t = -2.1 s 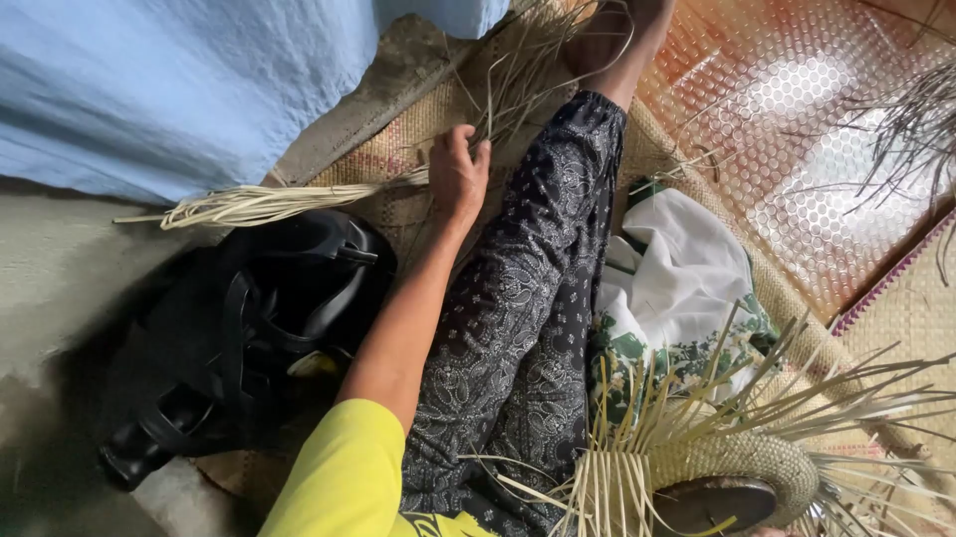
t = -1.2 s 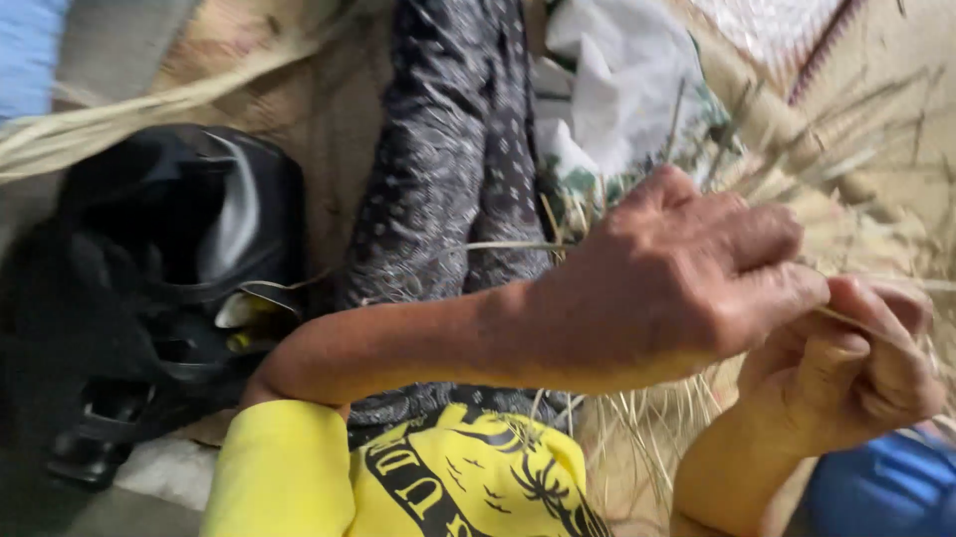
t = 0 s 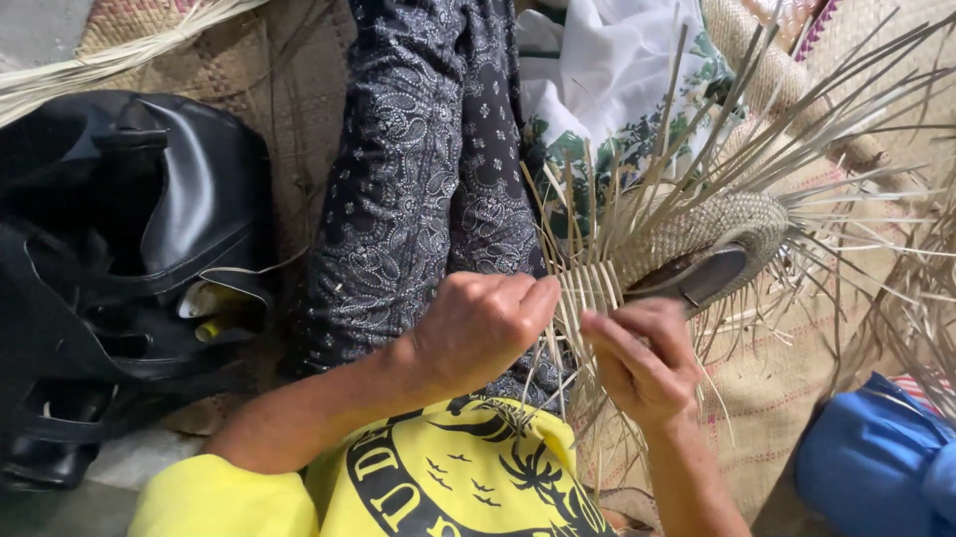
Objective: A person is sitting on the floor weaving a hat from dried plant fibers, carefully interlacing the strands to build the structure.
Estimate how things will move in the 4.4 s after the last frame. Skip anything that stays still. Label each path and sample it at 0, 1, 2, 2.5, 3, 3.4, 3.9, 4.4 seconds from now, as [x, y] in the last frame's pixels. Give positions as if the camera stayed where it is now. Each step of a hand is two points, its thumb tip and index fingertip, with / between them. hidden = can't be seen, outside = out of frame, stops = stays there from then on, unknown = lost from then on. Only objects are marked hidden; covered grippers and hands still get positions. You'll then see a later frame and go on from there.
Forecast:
partly woven straw hat on round form: [699, 246] [694, 247] [672, 259] [674, 237] [678, 242] [683, 243] [671, 246] [684, 244]
single dried fiber strand: [575, 292] [556, 284] [561, 274] [532, 290] [578, 273] [590, 276] [645, 262] [655, 248]
left hand: [550, 292]/[553, 287] [525, 264]/[531, 281] [447, 300]/[452, 303] [450, 277]/[448, 283] [515, 284]/[522, 277] [533, 285]/[534, 279] [530, 287]/[534, 286] [539, 285]/[540, 288]
right hand: [588, 326]/[584, 313] [574, 308]/[570, 299] [815, 256]/[810, 238] [560, 294]/[559, 288] [561, 295]/[561, 288] [570, 293]/[571, 289] [702, 244]/[732, 257] [559, 292]/[548, 286]

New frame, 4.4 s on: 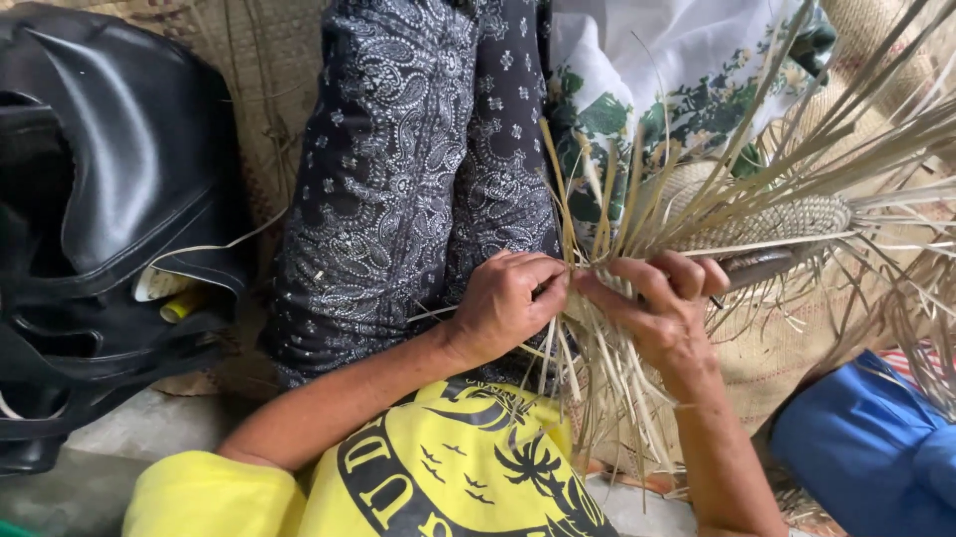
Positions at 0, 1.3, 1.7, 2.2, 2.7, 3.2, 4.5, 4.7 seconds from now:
single dried fiber strand: [717, 249] [718, 250] [722, 250] [728, 245] [729, 252] [739, 254] [747, 255] [751, 242]
left hand: [569, 278]/[569, 278] [575, 294]/[570, 288] [576, 273]/[581, 278] [582, 288]/[578, 285] [589, 286]/[585, 279] [601, 276]/[596, 275] [616, 270]/[614, 269] [617, 278]/[619, 268]
right hand: [589, 282]/[579, 277] [575, 297]/[581, 266] [586, 300]/[579, 289] [605, 283]/[597, 261] [611, 272]/[601, 261] [627, 289]/[612, 279] [634, 274]/[626, 269] [641, 267]/[632, 261]

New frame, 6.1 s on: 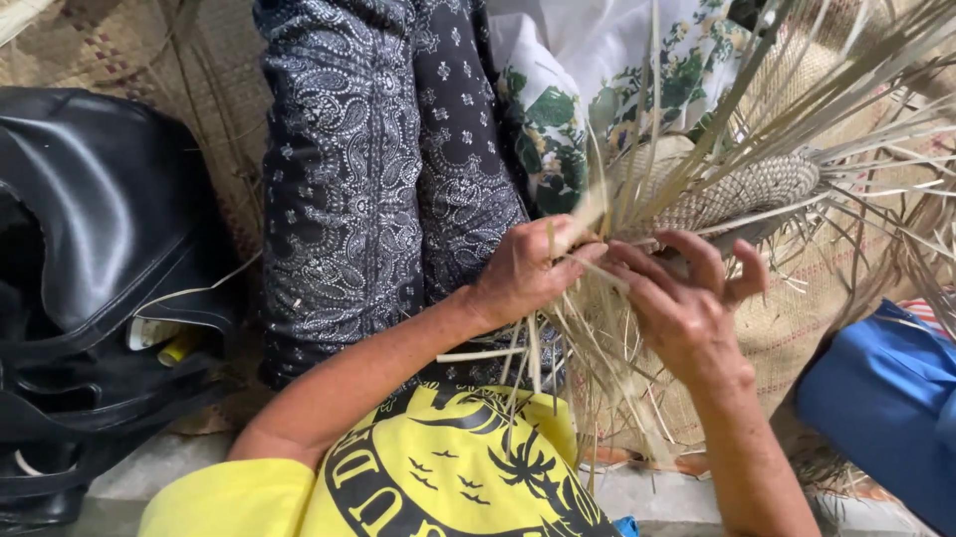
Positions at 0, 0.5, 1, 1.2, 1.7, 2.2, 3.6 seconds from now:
partly woven straw hat on round form: [714, 197] [722, 187] [719, 209] [716, 213] [714, 219] [720, 224] [717, 244]
left hand: [593, 254]/[591, 250] [600, 266]/[593, 261] [607, 263]/[604, 258] [618, 262]/[606, 265] [628, 249]/[612, 255] [625, 242]/[608, 249] [516, 345]/[507, 348]
right hand: [622, 262]/[603, 268] [628, 237]/[624, 235] [648, 272]/[649, 269] [623, 298]/[619, 291] [642, 353]/[633, 358] [619, 392]/[614, 389] [560, 328]/[560, 314]

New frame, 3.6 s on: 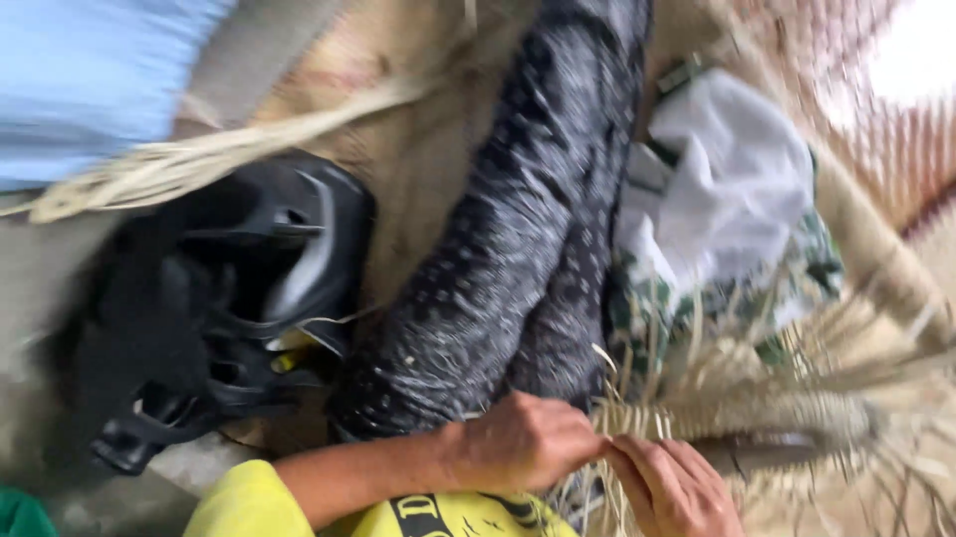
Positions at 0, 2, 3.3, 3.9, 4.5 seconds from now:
partly woven straw hat on round form: [754, 430] [754, 457] stops
left hand: [590, 452]/[584, 452] [781, 55]/[812, 26] outside outside outside
right hand: [614, 458]/[620, 445] [891, 487]/[903, 461] outside outside outside

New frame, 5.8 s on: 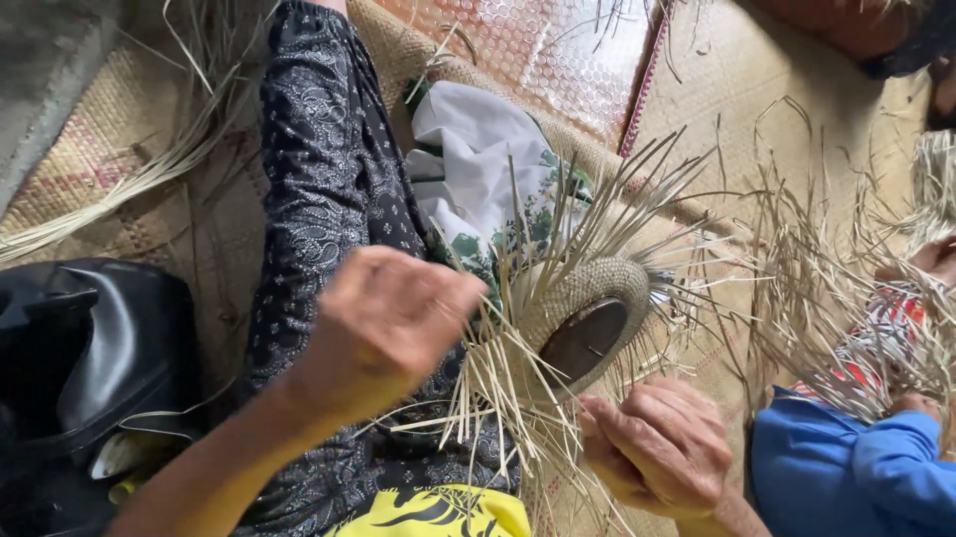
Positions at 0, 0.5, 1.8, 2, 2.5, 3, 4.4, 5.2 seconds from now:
single dried fiber strand: [530, 358] [497, 338] [557, 317] [548, 338] [524, 337] [506, 330] [724, 392] [594, 369]
left hand: [460, 293]/[473, 275] [541, 398]/[571, 382] [540, 367]/[558, 348] [547, 365]/[564, 352] [492, 316]/[506, 317] [409, 258]/[413, 261] [513, 415]/[517, 406] [408, 416]/[419, 409]
right hand: [587, 411]/[586, 398] [575, 400]/[575, 392] [576, 361]/[581, 353] [568, 371]/[574, 363] [559, 397]/[563, 392] [577, 405]/[586, 401] [811, 409]/[800, 416] [674, 386]/[664, 340]

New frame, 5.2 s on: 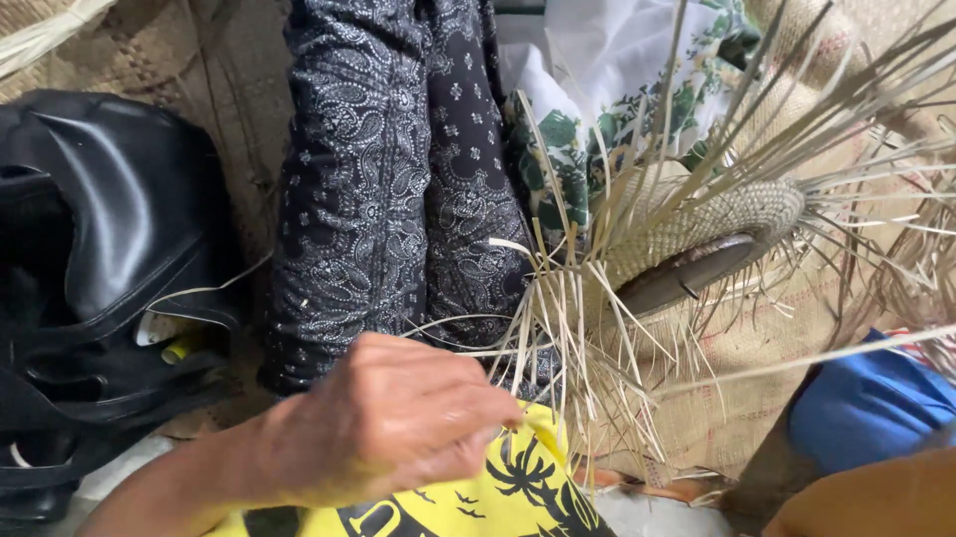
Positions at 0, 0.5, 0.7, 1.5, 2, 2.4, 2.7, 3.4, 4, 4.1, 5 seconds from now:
single dried fiber strand: [747, 373] [602, 266] [559, 285] [588, 279] [621, 277] [577, 270] [588, 272] [616, 276] [623, 268] stops
left hand: [499, 425]/[515, 417] [481, 293]/[494, 290] [455, 295]/[470, 283] [529, 289]/[532, 272] [531, 289]/[532, 282] [529, 285]/[531, 278] [532, 278]/[537, 277] [532, 288]/[540, 285] [537, 286]/[544, 292] [538, 281]/[545, 287] [548, 290]/[555, 283]
right hand: [807, 371]/[825, 318] [583, 313]/[566, 285] [584, 297]/[580, 280] [573, 299]/[574, 302] [628, 259]/[642, 261] [569, 280]/[575, 277] [557, 286]/[547, 286] [556, 291]/[545, 286] [563, 295]/[547, 289] [574, 292]/[555, 288] [590, 294]/[566, 284]

